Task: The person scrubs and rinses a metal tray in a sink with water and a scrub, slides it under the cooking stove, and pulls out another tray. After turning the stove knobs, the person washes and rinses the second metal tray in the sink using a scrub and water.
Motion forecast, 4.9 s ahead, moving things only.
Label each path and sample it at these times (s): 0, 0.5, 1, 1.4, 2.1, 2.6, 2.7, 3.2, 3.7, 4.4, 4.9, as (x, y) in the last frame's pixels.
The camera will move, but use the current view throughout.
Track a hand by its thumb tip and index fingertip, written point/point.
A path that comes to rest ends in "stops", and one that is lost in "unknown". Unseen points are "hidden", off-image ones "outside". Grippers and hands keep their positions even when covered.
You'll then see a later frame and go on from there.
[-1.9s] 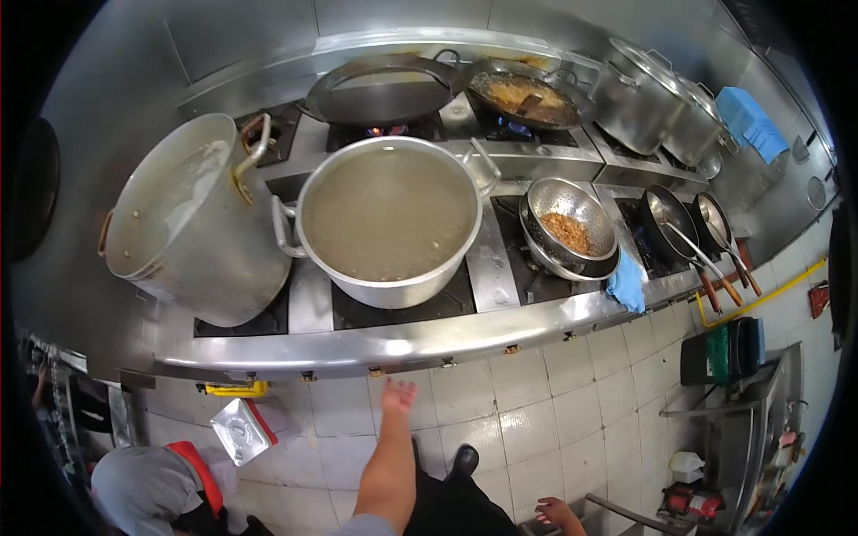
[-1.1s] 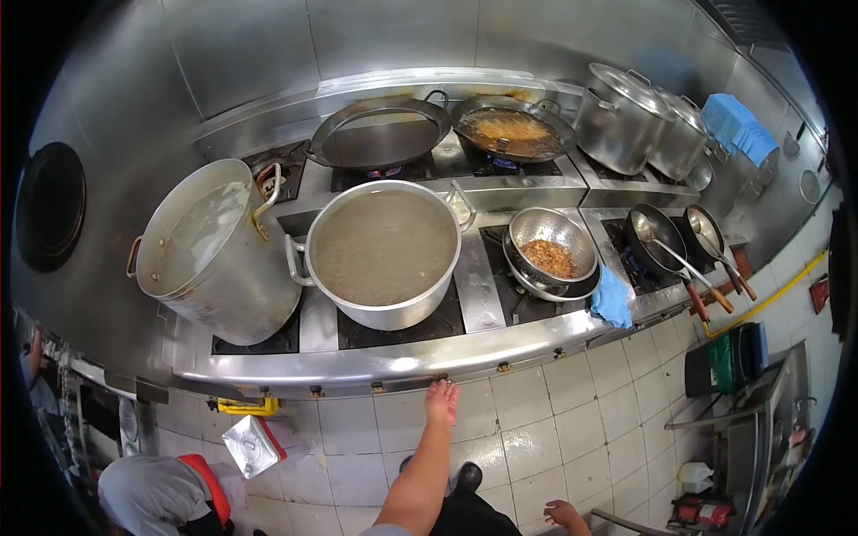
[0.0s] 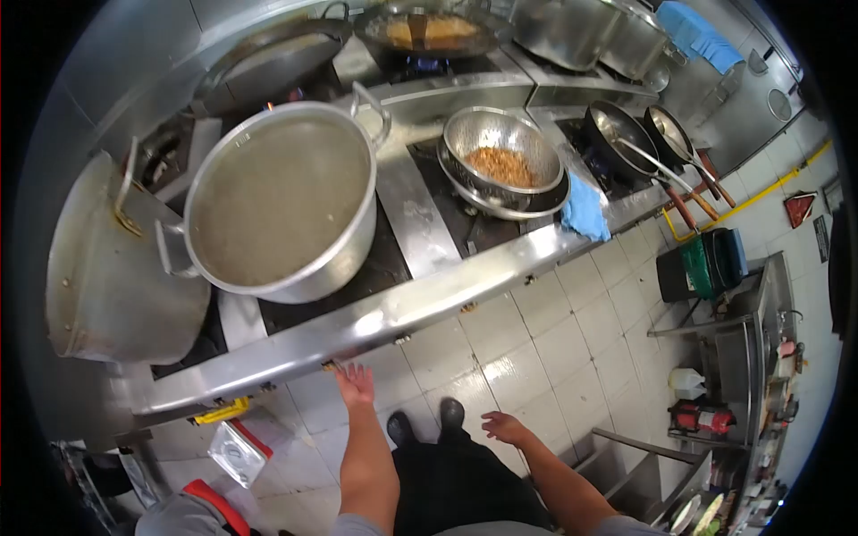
large steel drip tray: hidden hidden hidden (359, 348) (380, 356) (337, 376) (349, 372) (382, 369) (400, 392) (451, 419) (529, 452)
left hand: (332, 366)/(341, 362) (336, 355)/(345, 349) (334, 356)/(344, 351) (338, 355)/(345, 352) (339, 388)/(345, 387) (224, 419)/(215, 415) (221, 412)/(214, 409) (226, 418)/(226, 422) (242, 455)/(245, 462) (257, 488)/(258, 492) (268, 512)/(268, 515)
right hand: (483, 424)/(482, 415) (520, 434)/(520, 429) (447, 330)/(440, 328) (427, 318)/(417, 316) (448, 346)/(440, 355) (547, 274)/(552, 267) (547, 270)/(549, 264) (541, 287)/(551, 289) (564, 330)/(568, 336) (622, 382)/(622, 389) (689, 410)/(684, 414)

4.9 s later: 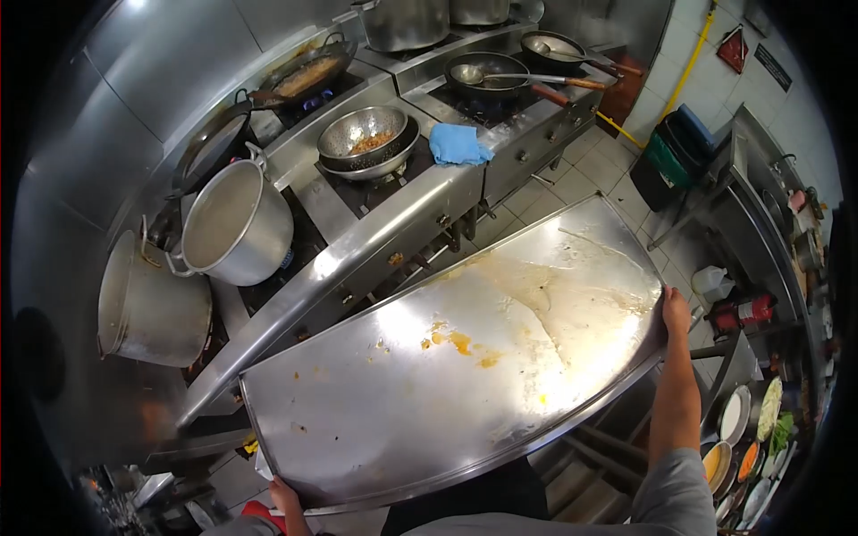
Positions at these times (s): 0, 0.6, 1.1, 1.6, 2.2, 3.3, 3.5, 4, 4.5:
large steel drip tray: (463, 362) (504, 348) (603, 318) (680, 219) (698, 110) (744, 88) (738, 81) hidden hidden
left hand: (274, 472)/(279, 480) (285, 438)/(289, 447) (284, 399)/(286, 404) (277, 236)/(272, 252) (448, 14)/(437, 20) outside (714, 3)/outside (722, 107)/(717, 108) (607, 350)/(607, 354)
right hand: (668, 283)/(669, 292) (737, 280)/(735, 281) (760, 302)/(757, 306) (782, 262)/(779, 272) (773, 196)/(771, 209) (753, 186)/(749, 195) (751, 189)/(746, 196) (766, 121)/(763, 123) (645, 212)/(639, 212)

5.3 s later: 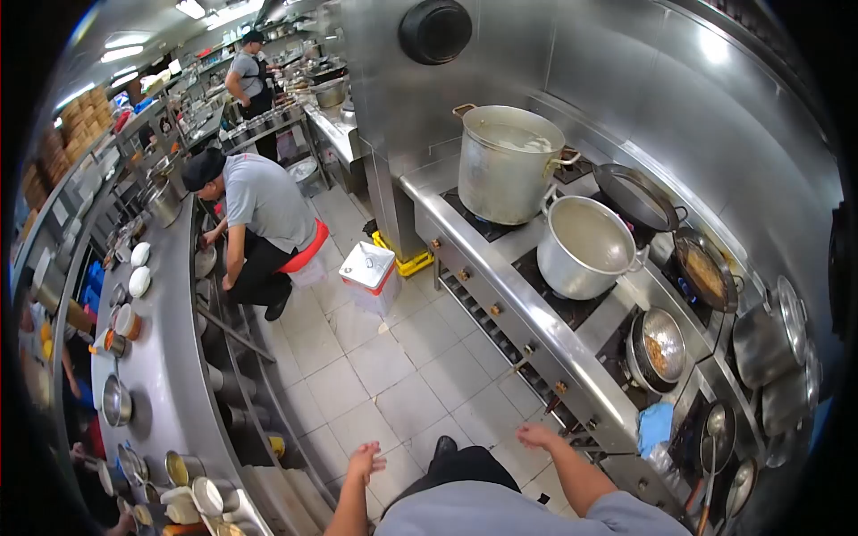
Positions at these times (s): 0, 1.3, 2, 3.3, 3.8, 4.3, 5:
left hand: (376, 442)/(377, 441) (436, 240)/(437, 242) stops
right hand: (516, 431)/(519, 436) (425, 495)/(422, 500) (415, 495)/(411, 499) (394, 505)/(391, 508) stops

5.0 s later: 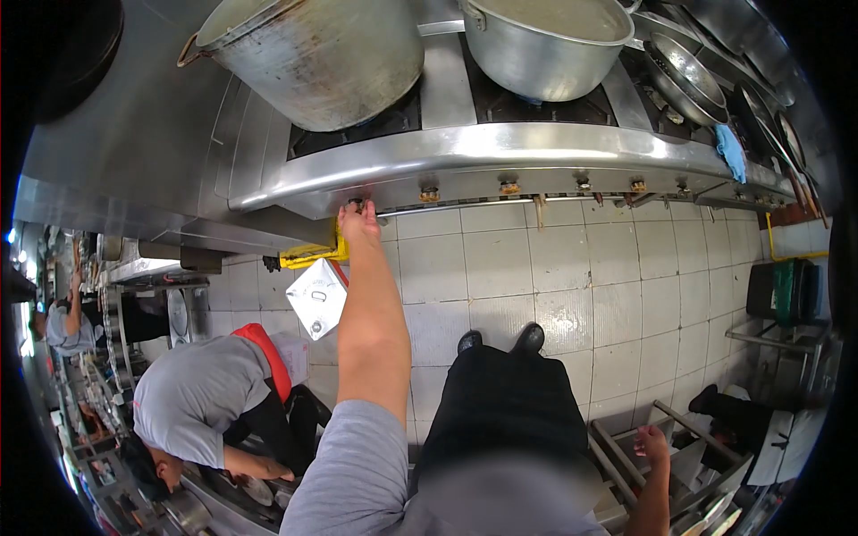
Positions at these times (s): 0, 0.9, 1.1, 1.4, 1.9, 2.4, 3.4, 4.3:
left hand: (352, 200)/(340, 202) (346, 201)/(343, 200) (349, 199)/(342, 200) (351, 199)/(341, 200) (413, 263)/(417, 262) (599, 332)/(604, 327) (722, 278)/(723, 276) unknown
right hand: (640, 426)/(639, 430) (635, 432)/(634, 436) (634, 432)/(633, 436) (634, 432)/(634, 436) (629, 438)/(624, 438) (645, 449)/(638, 450) (747, 412)/(739, 416) (805, 416)/(806, 412)

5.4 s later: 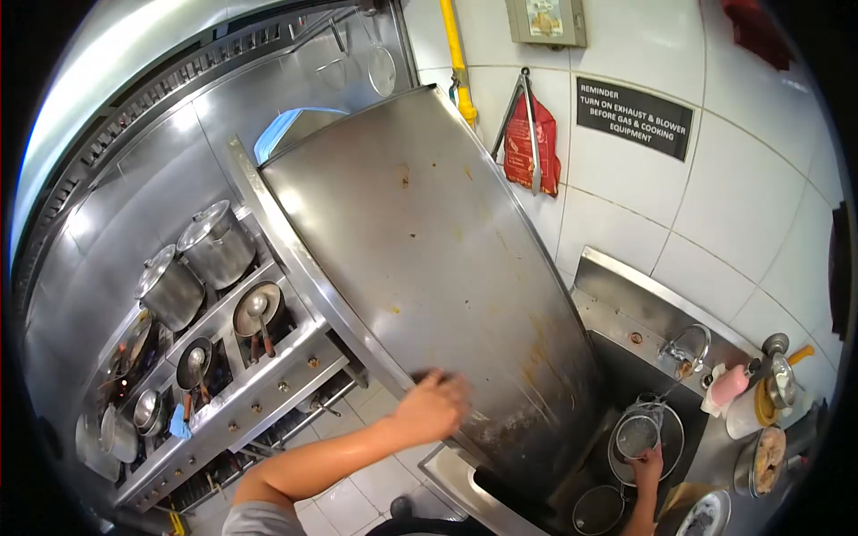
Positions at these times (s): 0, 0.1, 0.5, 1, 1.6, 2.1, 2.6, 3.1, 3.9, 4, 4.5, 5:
large steel drip tray: (449, 288) (441, 285) (435, 276) (446, 284) (477, 299) (468, 308) (458, 333) (462, 311) (435, 308) (429, 301) (444, 293) (455, 307)
small steel cup: (638, 437) (629, 444) (485, 307) (551, 357) (551, 356) (653, 441) (624, 444) (614, 440) (504, 296) (526, 347) (446, 239) (605, 423)
left hand: (456, 420)/(464, 404) (471, 434)/(479, 418) (465, 371)/(477, 359) (480, 366)/(494, 338) (519, 416)/(542, 400) (495, 352)/(503, 333) (511, 477)/(513, 467) (522, 474)/(523, 469) (393, 289)/(398, 269) (436, 368)/(436, 350) (488, 429)/(490, 416) (490, 430)/(491, 416)
right hand: (628, 459)/(640, 456) (622, 468)/(636, 462) (466, 332)/(502, 313) (541, 401)/(565, 392) (507, 385)/(520, 373) (654, 453)/(666, 442) (621, 446)/(622, 445) (607, 474)/(621, 469) (507, 337)/(528, 323) (527, 391)/(547, 376) (399, 238)/(444, 218) (629, 423)/(635, 431)

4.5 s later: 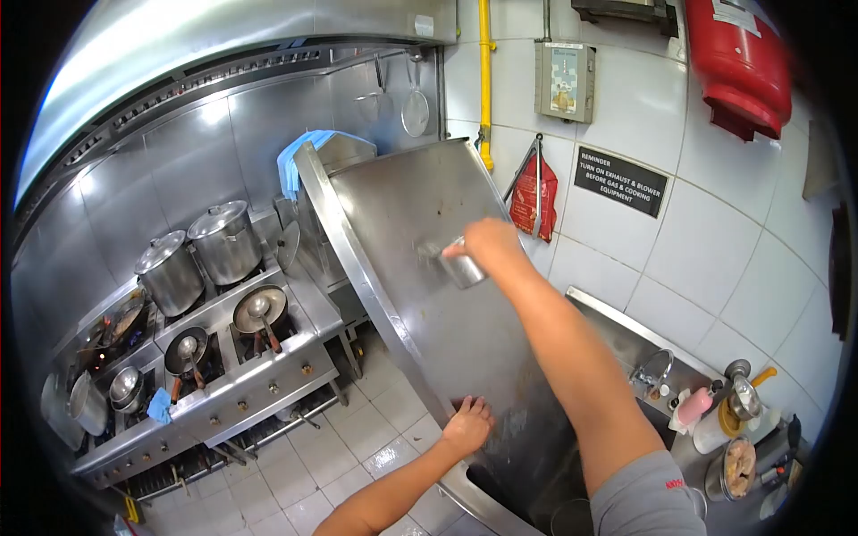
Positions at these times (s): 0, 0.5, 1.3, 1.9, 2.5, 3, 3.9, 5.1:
large steel drip tray: (456, 308) (467, 320) (513, 351) (454, 325) (422, 286) (420, 276) (418, 257) (430, 277)
small steel cup: (463, 264) (579, 442) (612, 459) (612, 459) (612, 459) hidden hidden hidden
soapy scrub pad: (679, 518) (679, 518) (677, 515) (586, 458) (411, 297) (455, 184) (395, 187) (287, 152)
left hand: (485, 424)/(487, 414) (486, 426)/(487, 415) (501, 426)/(505, 415) (411, 393)/(382, 370) (382, 319)/(365, 302) unknown
right hand: (444, 251)/(476, 242) (604, 430)/(610, 439) (669, 529)/(680, 504) (593, 460)/(596, 431) (413, 291)/(413, 269) (443, 183)/(449, 180) (400, 194)/(396, 178) (292, 158)/(289, 144)

